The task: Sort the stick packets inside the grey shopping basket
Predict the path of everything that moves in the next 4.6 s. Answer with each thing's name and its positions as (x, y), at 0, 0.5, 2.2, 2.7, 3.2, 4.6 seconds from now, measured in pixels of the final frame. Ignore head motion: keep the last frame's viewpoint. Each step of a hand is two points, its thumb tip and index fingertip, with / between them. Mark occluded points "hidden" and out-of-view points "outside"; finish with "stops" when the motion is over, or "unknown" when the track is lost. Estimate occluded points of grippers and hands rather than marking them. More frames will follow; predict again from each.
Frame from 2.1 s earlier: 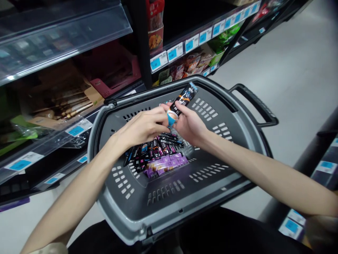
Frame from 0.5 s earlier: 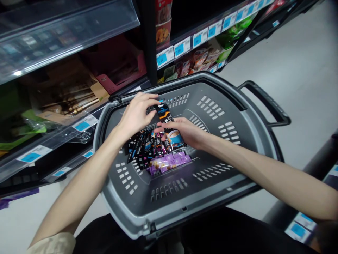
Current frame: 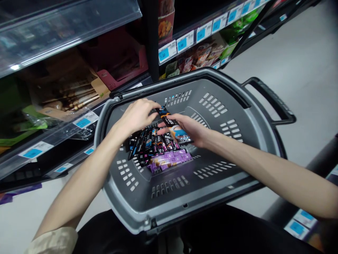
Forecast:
black and blue coffee stick packet: (172, 126) (167, 125) (165, 130) (172, 116) (181, 98) (176, 96)
left hand: (156, 114)/(162, 110) (158, 111)/(165, 101) (167, 117)/(167, 100) unknown
right hand: (165, 117)/(160, 125) (157, 126)/(159, 131) (160, 120)/(171, 136) unknown

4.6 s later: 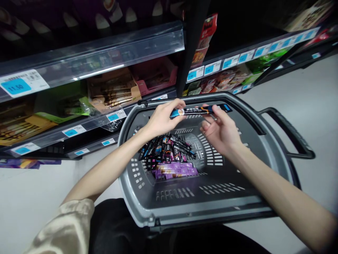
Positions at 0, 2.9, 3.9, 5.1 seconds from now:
black and blue coffee stick packet: (201, 110) (149, 137) stops
left hand: (183, 115)/(185, 109) (146, 130)/(151, 130) (159, 143)/(162, 145) (178, 129)/(186, 126)
right hand: (211, 105)/(206, 108) (181, 138)/(178, 134) (176, 141)/(173, 140) (181, 139)/(183, 135)

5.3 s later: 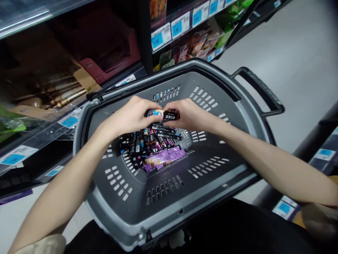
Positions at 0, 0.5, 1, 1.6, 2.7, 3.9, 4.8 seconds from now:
black and blue coffee stick packet: (165, 115) (178, 124) (171, 111) (172, 109) (174, 121) (168, 108) (169, 95)
left hand: (161, 119)/(161, 115) (185, 142)/(176, 142) (184, 120)/(176, 131) (182, 132)/(176, 131) (181, 121)/(170, 121) (169, 107)/(162, 108) (172, 116)/(164, 106)
right hand: (164, 125)/(162, 118) (176, 107)/(177, 93) (165, 116)/(168, 109) (164, 97)/(169, 103) (165, 104)/(171, 102) (167, 103)/(173, 96) (166, 106)/(172, 97)

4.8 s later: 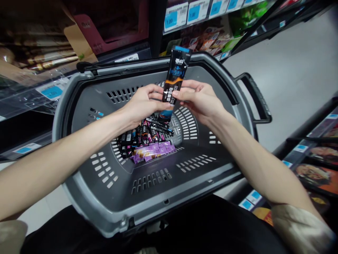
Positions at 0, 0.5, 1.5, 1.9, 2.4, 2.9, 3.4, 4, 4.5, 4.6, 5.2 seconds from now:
black and blue coffee stick packet: (174, 83) (171, 83) (172, 79) (172, 79) (173, 81) (170, 85) (169, 90) (167, 96) (166, 97) (166, 96) (170, 86)
left hand: (172, 106)/(166, 95) (170, 107)/(166, 98) (168, 101)/(166, 96) (164, 100)/(165, 96) (165, 97)/(163, 94) (165, 96)/(163, 96) (167, 96)/(164, 97) (169, 98)/(163, 101) (169, 98)/(167, 100) (171, 98)/(168, 101) (173, 100)/(165, 94)
right hand: (169, 94)/(175, 86) (166, 99)/(173, 90) (167, 107)/(176, 95) (167, 95)/(174, 94) (168, 95)/(177, 96) (166, 95)/(175, 97) (168, 91)/(174, 90) (167, 96)/(173, 94) (165, 95)/(170, 96) (165, 96)/(171, 96) (167, 87)/(175, 89)

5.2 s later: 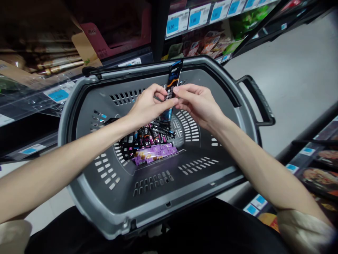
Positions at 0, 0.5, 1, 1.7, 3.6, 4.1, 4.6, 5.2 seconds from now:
black and blue coffee stick packet: (172, 89) (169, 99) (173, 95) (167, 102) (166, 101) (167, 102) (169, 90) (168, 90)
left hand: (175, 103)/(167, 97) (171, 101)/(169, 101) (162, 98)/(163, 89) (162, 94)/(158, 93) unknown
right hand: (169, 90)/(176, 92) (167, 92)/(176, 92) (159, 108)/(164, 102) (154, 107)/(158, 105) (153, 106)/(159, 107) (152, 108)/(158, 107) (162, 94)/(163, 101) (155, 101)/(158, 113)

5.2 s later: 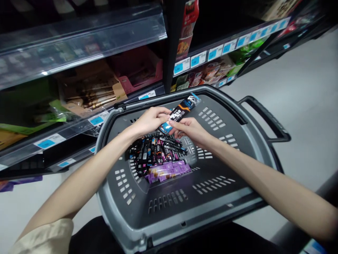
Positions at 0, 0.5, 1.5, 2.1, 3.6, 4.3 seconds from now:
black and blue coffee stick packet: (178, 114) (176, 124) (180, 118) (182, 116) (191, 99) (189, 102)
left hand: (172, 118)/(173, 119) (182, 117)/(167, 129) (183, 115)/(170, 128) (182, 116)/(173, 129) (176, 116)/(170, 125) (180, 115)/(170, 125)
right hand: (168, 123)/(171, 132) (171, 121)/(176, 138) (170, 122)/(182, 139) (173, 118)/(181, 139) (173, 121)/(177, 130) (171, 132)/(179, 133)

